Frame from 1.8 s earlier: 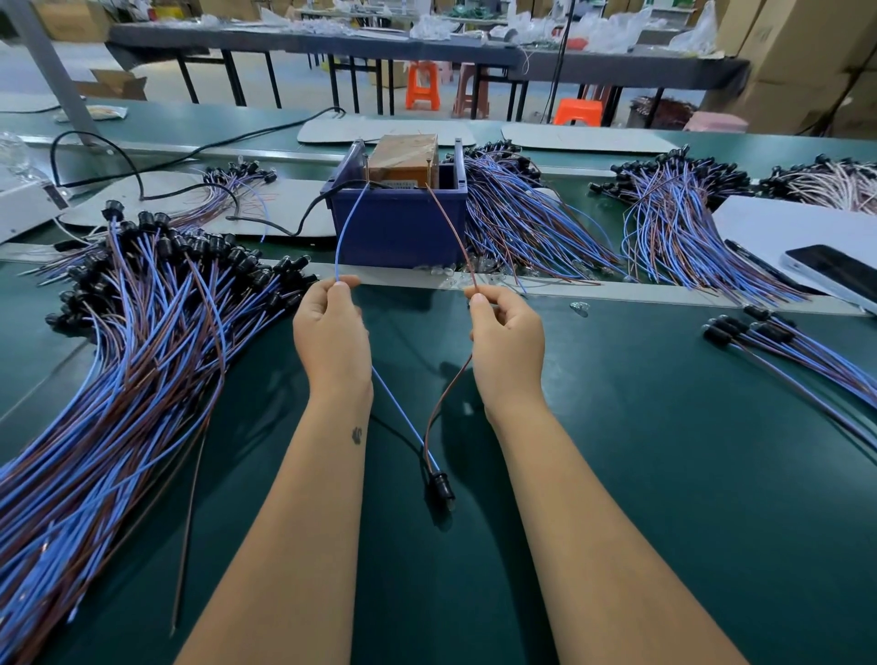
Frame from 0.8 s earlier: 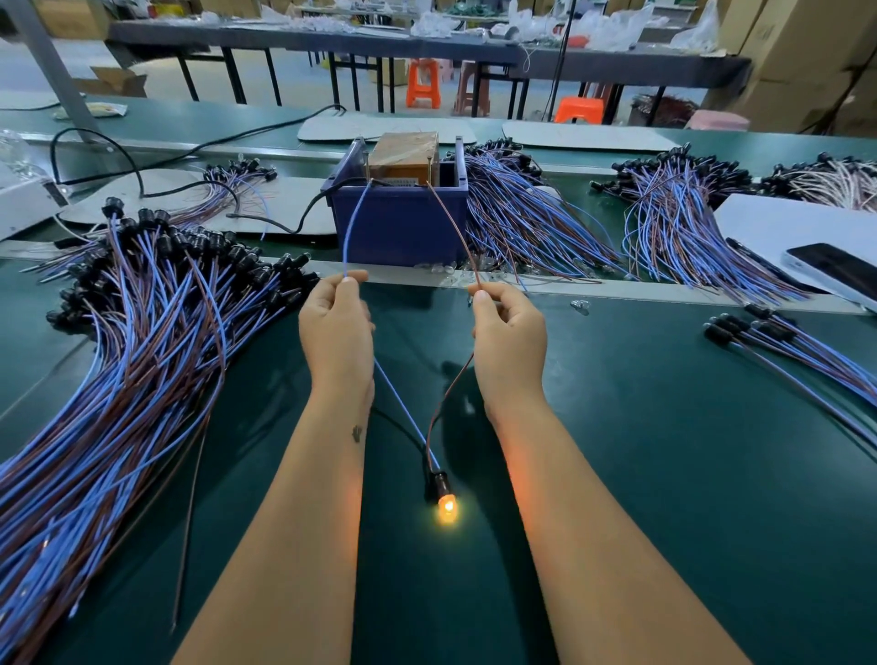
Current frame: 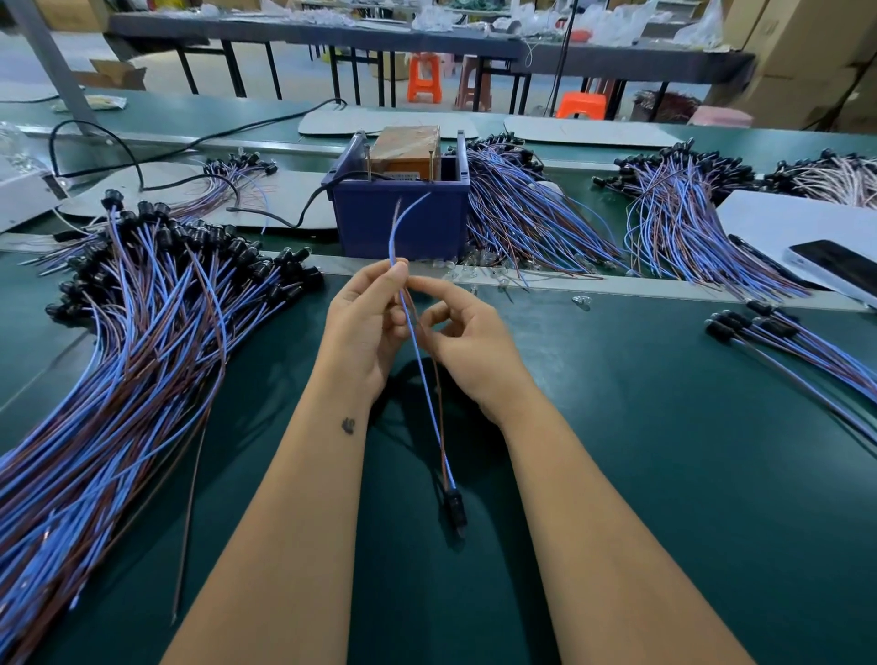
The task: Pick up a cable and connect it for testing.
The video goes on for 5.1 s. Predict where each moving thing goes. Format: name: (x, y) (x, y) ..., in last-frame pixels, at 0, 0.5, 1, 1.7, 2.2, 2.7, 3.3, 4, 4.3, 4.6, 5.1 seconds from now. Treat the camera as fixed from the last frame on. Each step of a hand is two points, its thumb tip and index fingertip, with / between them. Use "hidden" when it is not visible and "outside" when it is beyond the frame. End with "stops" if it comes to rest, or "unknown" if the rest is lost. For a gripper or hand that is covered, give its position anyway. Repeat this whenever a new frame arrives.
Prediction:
blue and brown bulb cable: (418, 350) (420, 289) (589, 379) outside hidden hidden hidden hidden hidden hidden hidden
blue and brown bulb cable: hidden hidden hidden hidden hidden hidden hidden (241, 338) (260, 347) (280, 344) (363, 313)
blue and brown bulb cable: hidden hidden hidden hidden hidden hidden hidden hidden (228, 385) (207, 410) (207, 410)
left hand: (403, 268)/(403, 272) (397, 281)/(381, 283) (594, 405)/(599, 399) (763, 495)/(838, 502) (426, 322)/(456, 322) (317, 305)/(296, 282) (239, 303)/(204, 273) (327, 281)/(330, 278) (359, 278)/(373, 273) (381, 259)/(415, 272) (478, 321)/(461, 372)
right hand: (407, 327)/(401, 278) (471, 276)/(453, 271) (581, 291)/(569, 299) (765, 363)/(779, 338) (464, 297)/(455, 289) (396, 323)/(379, 324) (396, 325)/(379, 328) (398, 321)/(379, 325) (423, 307)/(397, 310) (421, 307)/(394, 319) (437, 286)/(404, 300)

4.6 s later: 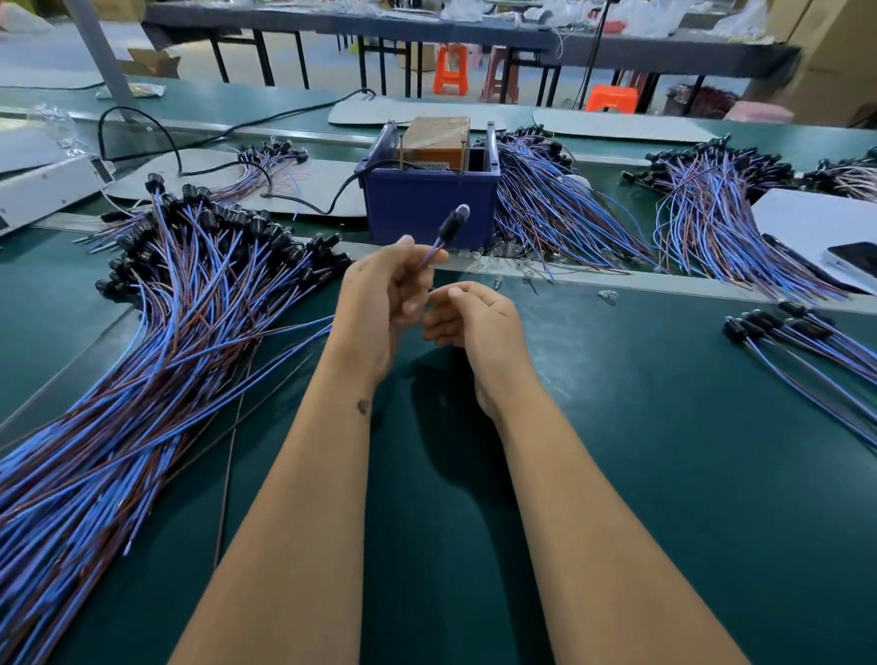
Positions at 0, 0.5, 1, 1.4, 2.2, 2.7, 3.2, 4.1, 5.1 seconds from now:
blue and brown bulb cable: (315, 324) (398, 299) (449, 259) (429, 324) (459, 344) (419, 363) (405, 365) (399, 356) (447, 340)
left hand: (413, 246)/(447, 259) (510, 307)/(491, 356) (444, 283)/(470, 318) (405, 244)/(426, 236) (445, 282)/(462, 291) (403, 278)/(427, 281) (383, 289)/(409, 276) (368, 289)/(387, 281) (427, 273)/(436, 270)
right hand: (449, 295)/(422, 305) (466, 274)/(434, 286) (496, 275)/(486, 262) (436, 326)/(430, 324) (453, 296)/(438, 306) (486, 281)/(467, 284) (495, 299)/(478, 274) (495, 299)/(481, 279) (468, 293)/(459, 270)

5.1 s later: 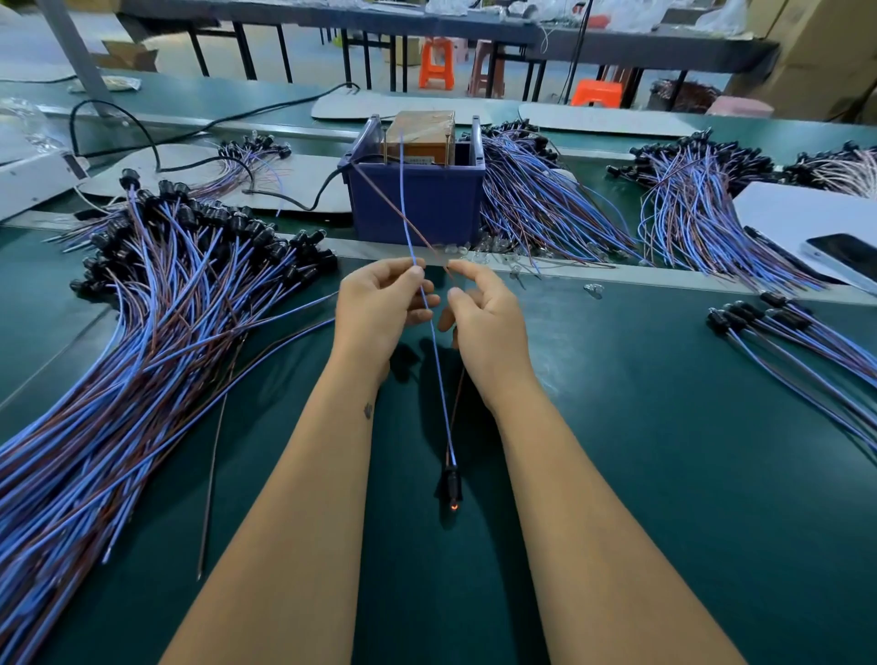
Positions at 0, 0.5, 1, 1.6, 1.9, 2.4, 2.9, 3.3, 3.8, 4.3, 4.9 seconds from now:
blue and brown bulb cable: (433, 336) (443, 342) (416, 277) (495, 314) (593, 354) outside outside (833, 410) stops
blue and brown bulb cable: (236, 378) (236, 378) (236, 378) (236, 378) (236, 378) (236, 378) (236, 378) (236, 378) (275, 350) (366, 318) (473, 246)
left hand: (413, 269)/(422, 265) (434, 269)/(443, 281) (386, 250)/(389, 261) (468, 311)/(459, 306) (545, 358)/(556, 357) (781, 506)/(830, 507) (654, 386)/(688, 388) (430, 322)/(434, 283) (395, 285)/(412, 271) (489, 297)/(521, 298) (421, 275)/(461, 283)
right hand: (455, 289)/(446, 265) (437, 296)/(431, 296) (399, 315)/(410, 258) (556, 266)/(526, 285) (599, 283)/(580, 316) (731, 351)/(738, 354) (712, 330)/(706, 325) (503, 312)/(488, 300) (484, 291)/(465, 289) (505, 265)/(452, 275) (500, 269)/(480, 268)

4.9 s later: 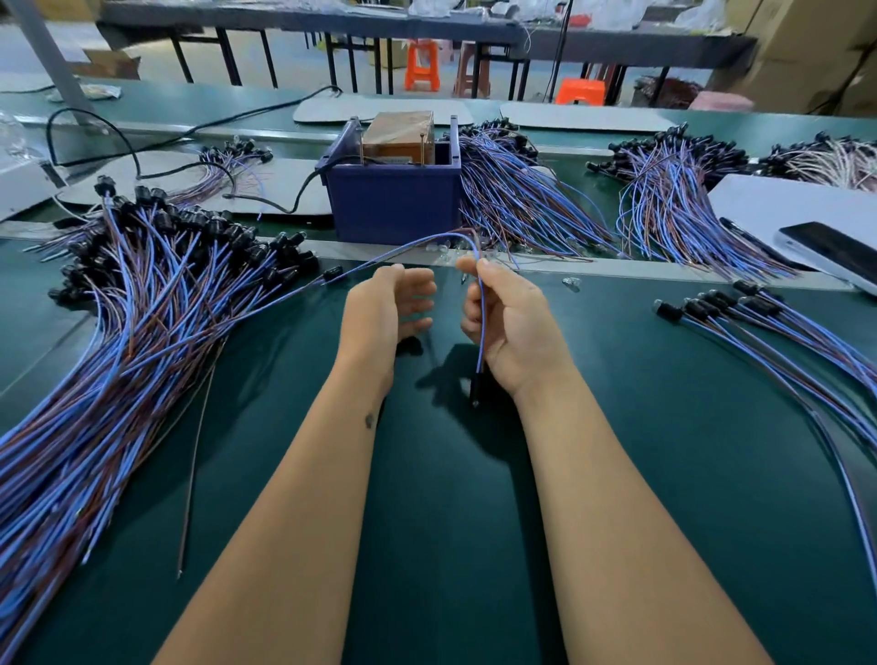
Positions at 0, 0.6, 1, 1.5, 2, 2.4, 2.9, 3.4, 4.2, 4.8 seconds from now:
blue and brown bulb cable: (425, 240) (429, 315) (427, 330) (433, 347) (401, 362) (394, 358) (392, 360) (386, 356) stops
left hand: (398, 273)/(437, 280) (425, 268)/(405, 240) (430, 300)/(438, 285) (428, 281)/(435, 284) (378, 272)/(389, 270) (364, 286)/(377, 271) (364, 294)/(379, 274) (356, 295)/(368, 269) stops
right hand: (475, 265)/(455, 264) (425, 290)/(413, 314) (446, 278)/(447, 285) (469, 274)/(462, 276) (466, 275)/(451, 272) (467, 277)/(452, 273) (465, 278)/(451, 274) (466, 276)/(453, 273) (462, 272)/(450, 265) (462, 271)/(450, 266)

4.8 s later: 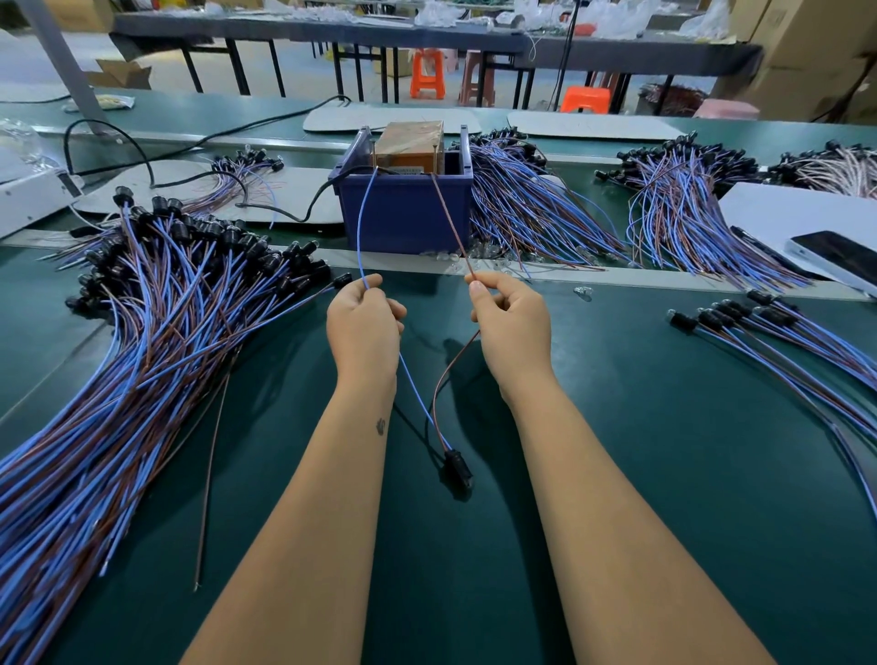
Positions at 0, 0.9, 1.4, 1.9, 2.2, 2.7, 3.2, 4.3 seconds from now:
blue and brown bulb cable: (404, 367) (406, 369) (405, 368) (405, 367) (404, 368) (405, 369) (432, 347) (424, 278)
left hand: (371, 306)/(383, 280) (368, 300)/(372, 274) (368, 299)/(373, 276) (368, 302)/(373, 277) (365, 305)/(369, 280) (365, 304)/(369, 279) (424, 282)/(442, 272) (404, 274)/(406, 278)
right hand: (476, 280)/(464, 275) (486, 280)/(474, 278) (481, 279)/(468, 275) (477, 279)/(465, 277) (476, 278)/(465, 275) (479, 279)/(466, 274) (465, 277)/(458, 266) (457, 269)/(445, 260)

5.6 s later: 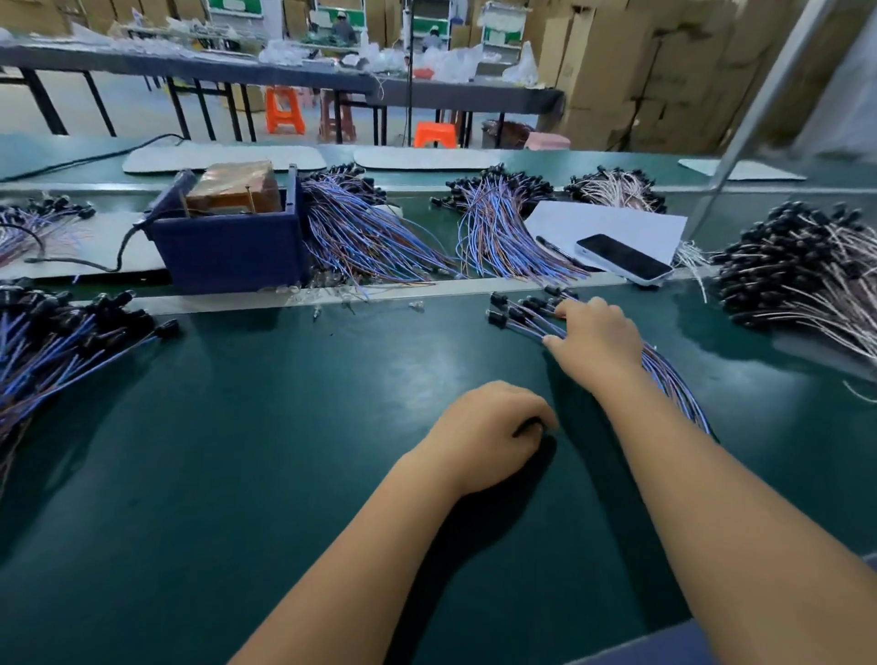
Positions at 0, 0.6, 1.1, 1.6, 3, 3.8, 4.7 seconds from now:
blue and brown bulb cable: (41, 398) outside outside (53, 388) (276, 374) (290, 390) (280, 391)
left hand: (527, 422)/(551, 422) (162, 341)/(185, 339) (133, 354)/(128, 331) (195, 300)/(224, 307) (243, 326)/(261, 324) (204, 323)/(229, 321) (162, 330)/(181, 307)
right hand: (548, 334)/(562, 312) (267, 355)/(259, 347) (266, 358)/(255, 359) (269, 320)/(234, 332) (262, 341)/(261, 351) (288, 317)/(279, 324) (304, 320)/(291, 318)

